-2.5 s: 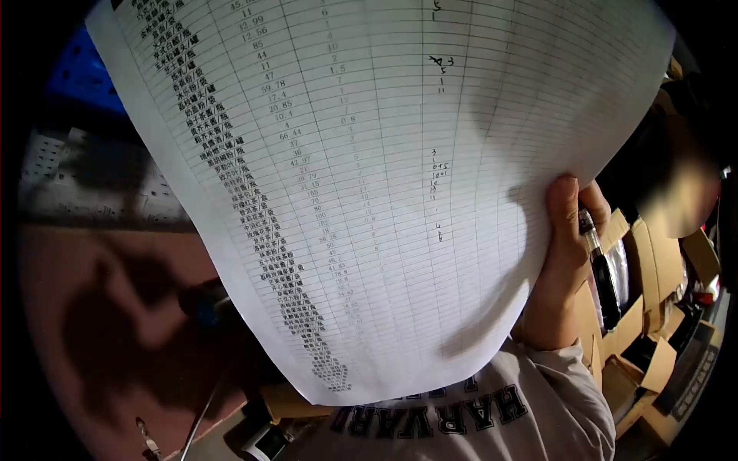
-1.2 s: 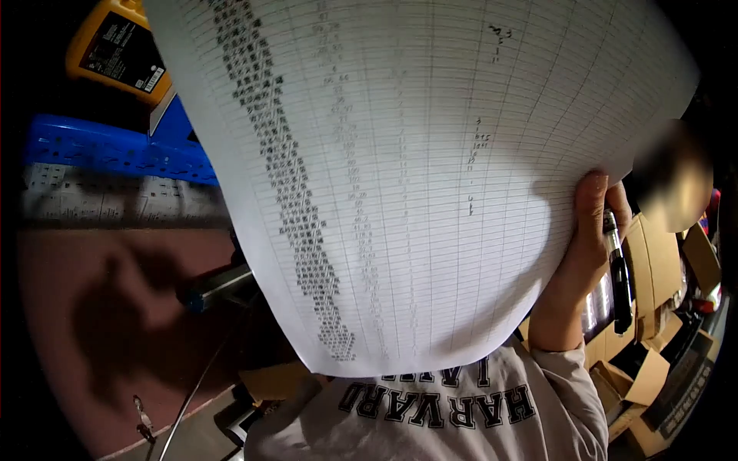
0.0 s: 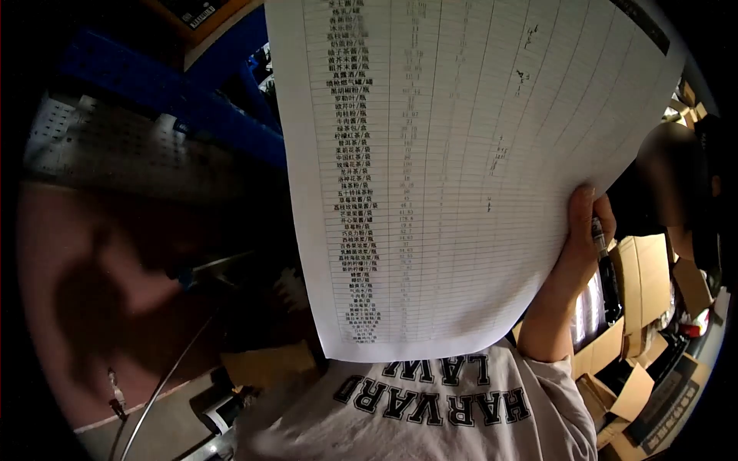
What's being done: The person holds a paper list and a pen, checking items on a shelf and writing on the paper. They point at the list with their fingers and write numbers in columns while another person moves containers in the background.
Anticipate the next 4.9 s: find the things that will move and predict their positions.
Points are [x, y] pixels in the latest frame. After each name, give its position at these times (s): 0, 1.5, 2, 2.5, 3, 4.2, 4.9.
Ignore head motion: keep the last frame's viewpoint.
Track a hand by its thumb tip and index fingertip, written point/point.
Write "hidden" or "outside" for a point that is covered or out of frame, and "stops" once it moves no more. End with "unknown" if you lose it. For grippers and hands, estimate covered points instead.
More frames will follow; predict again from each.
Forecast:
white printed inventory sheet: [461, 156] [448, 212] [442, 293] [395, 290] [398, 265] [328, 293] [320, 284]
black pen: [603, 259] [591, 322] [565, 361] [551, 332] [563, 349] [427, 402] [422, 410]
left hand: [326, 243]/[337, 252] [306, 284]/[321, 302] [297, 346]/[314, 359] [263, 350]/[275, 371] [255, 335]/[273, 363] unknown
right hand: [582, 187]/[563, 199] [579, 243]/[557, 240] [561, 295]/[544, 301] [549, 277]/[526, 304] [551, 266]/[532, 276] [406, 353]/[408, 340] [400, 365]/[402, 358]

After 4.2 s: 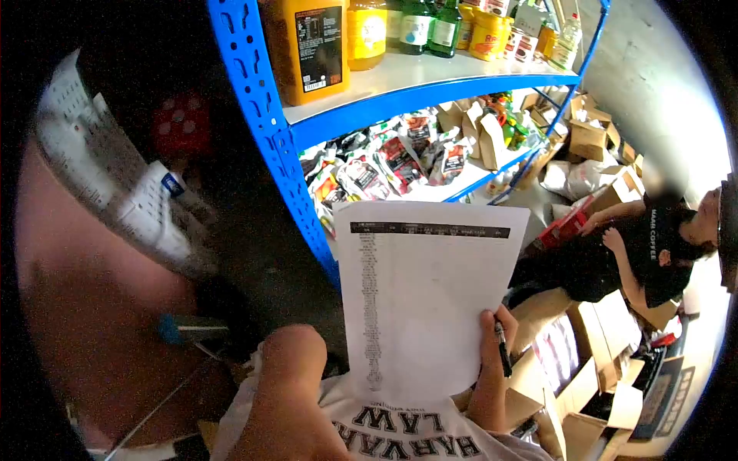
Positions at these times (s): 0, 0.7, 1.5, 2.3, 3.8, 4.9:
white printed inventory sheet: [424, 294] [407, 297] [426, 324] [471, 342] [573, 307] [566, 310]
black pen: [503, 348] [496, 366] [512, 326] [534, 362] hidden hidden
right hand: [486, 311]/[479, 314] [481, 327]/[475, 332] [526, 322]/[510, 317] [555, 354]/[543, 364] [589, 370]/[568, 374] [590, 386]/[575, 375]

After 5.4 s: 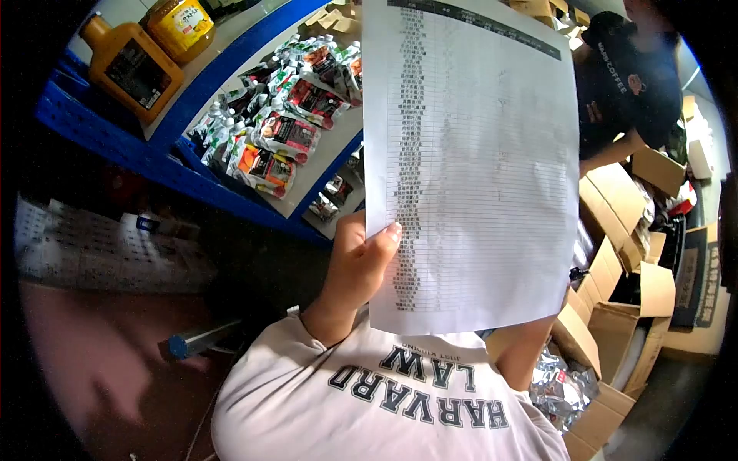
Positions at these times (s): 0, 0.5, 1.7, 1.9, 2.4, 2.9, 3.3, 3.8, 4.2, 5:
white printed inventory sheet: [473, 165] [432, 161] [360, 182] [345, 190] [324, 197] [311, 197] [320, 195] [330, 190] [309, 196] [300, 198]
black pen: [574, 274] [561, 247] [518, 256] [501, 265] [486, 280] [476, 275] [480, 278] [492, 273] [476, 257] [468, 245]
left hand: [394, 224]/[413, 216] [349, 225]/[369, 219] [280, 260]/[300, 252] [270, 263]/[290, 257] [257, 264]/[278, 261] [250, 266]/[268, 261] [259, 261]/[276, 259] [266, 257]/[284, 258] [256, 266]/[273, 264] [246, 273]/[265, 270]
right hand: [578, 274]/[551, 257] [541, 246]/[524, 229] [526, 247]/[487, 232] [514, 261]/[474, 236] [471, 281]/[453, 269] [454, 273]/[440, 266] [456, 274]/[442, 270] [466, 270]/[459, 270] [453, 259]/[442, 258] [448, 250]/[430, 233]

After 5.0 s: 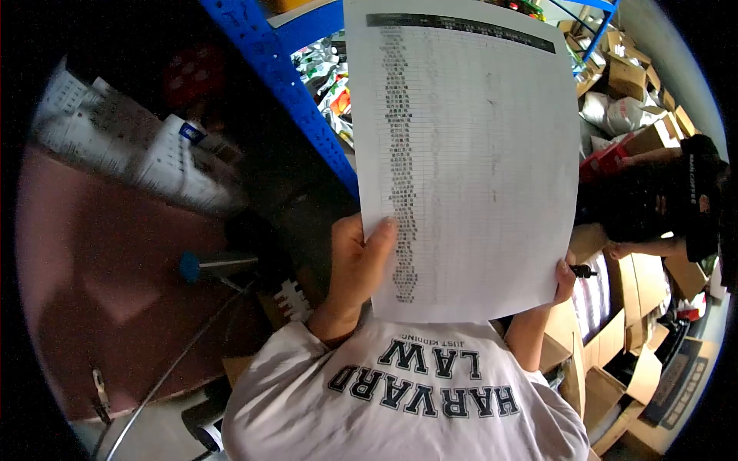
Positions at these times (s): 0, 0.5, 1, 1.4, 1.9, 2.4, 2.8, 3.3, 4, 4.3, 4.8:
white printed inventory sheet: [467, 164] [494, 160] [524, 158] [541, 167] [557, 167] [503, 153] [464, 159] [468, 162] [480, 149] [476, 159] [484, 182]
black pen: [581, 271] [593, 274] [604, 279] [611, 286] [619, 301] [576, 243] [558, 235] [565, 243] [561, 239] [568, 225] [557, 224]
left hand: [388, 220]/[403, 224] [420, 200]/[433, 197] [453, 196]/[461, 183] [475, 194]/[481, 177] [493, 191]/[498, 168] [443, 200]/[444, 169] [417, 213]/[419, 187] [414, 207]/[419, 185] [416, 199]/[423, 199] [416, 207]/[424, 196] [412, 207]/[409, 229]
right hand: [563, 269]/[553, 248] [574, 272]/[568, 260] [589, 276]/[586, 272] [600, 272]/[588, 273] [639, 315]/[603, 309] [580, 230]/[564, 224] [530, 222]/[529, 221] [538, 227]/[535, 226] [544, 224]/[543, 224] [545, 215]/[541, 220] [534, 213]/[530, 222]

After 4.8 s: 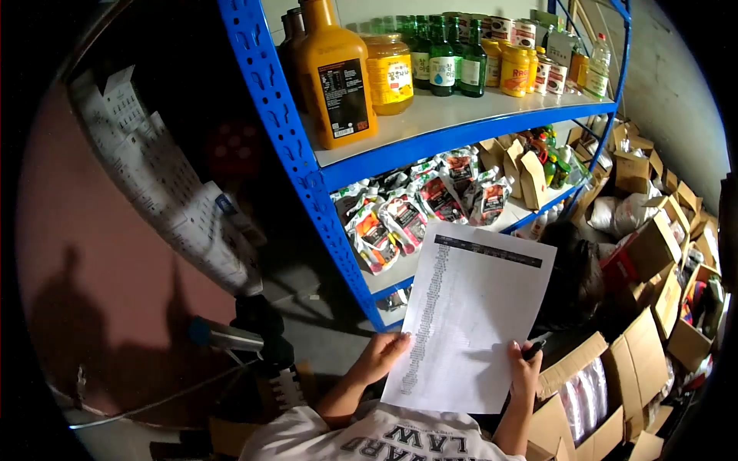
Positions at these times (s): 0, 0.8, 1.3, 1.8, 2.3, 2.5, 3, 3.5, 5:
white printed inventory sheet: [470, 319] [510, 313] [512, 351] [509, 369] [497, 351] [500, 350] [457, 308] [486, 366] [549, 367]
black pen: [533, 350] [558, 354] [562, 367] [554, 377] [537, 379] [535, 381] [541, 375] [533, 371] [585, 396]
left hand: [409, 337]/[404, 353] [455, 324]/[440, 343] [474, 337]/[479, 350] [476, 353]/[474, 366] [454, 340]/[451, 351] [453, 339]/[446, 346] [410, 303]/[409, 313] [444, 353]/[446, 360] [509, 362]/[510, 369]
right hand: [513, 342]/[509, 349] [546, 343]/[542, 346] [554, 361]/[552, 368] [545, 374]/[544, 387] [527, 378]/[527, 389] [525, 382]/[526, 394] [531, 373]/[532, 383] [530, 369]/[531, 380] [580, 388]/[580, 386]

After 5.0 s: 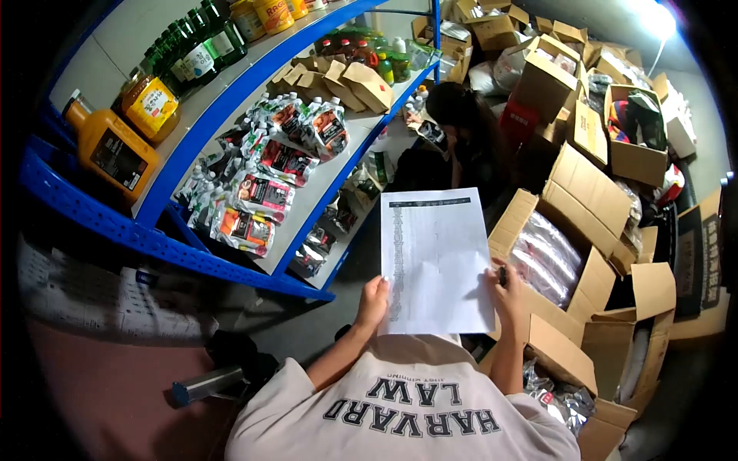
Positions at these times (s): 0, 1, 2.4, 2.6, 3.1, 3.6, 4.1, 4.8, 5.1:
white printed inventory sheet: [436, 263] [370, 304] [394, 303] [371, 303] [355, 306] [330, 305] [326, 304] [346, 300] [330, 285]
black pen: [503, 275] [439, 323] [482, 325] [508, 344] [518, 330] [436, 402] [329, 408] [333, 392] [323, 388]
left hand: [387, 278]/[395, 284] [327, 334]/[338, 335] [359, 344]/[363, 343] [341, 343]/[345, 339] [326, 352]/[333, 346] [299, 350]/[311, 356] [297, 347]/[307, 356] [309, 345]/[318, 354] [296, 339]/[306, 350]
right hand: [489, 270]/[491, 267] [418, 324]/[419, 325] [471, 316]/[467, 324] [523, 329]/[502, 317] [544, 338]/[526, 325] [430, 409]/[432, 393] [321, 391]/[312, 392] [333, 383]/[318, 377] [323, 376]/[308, 368]

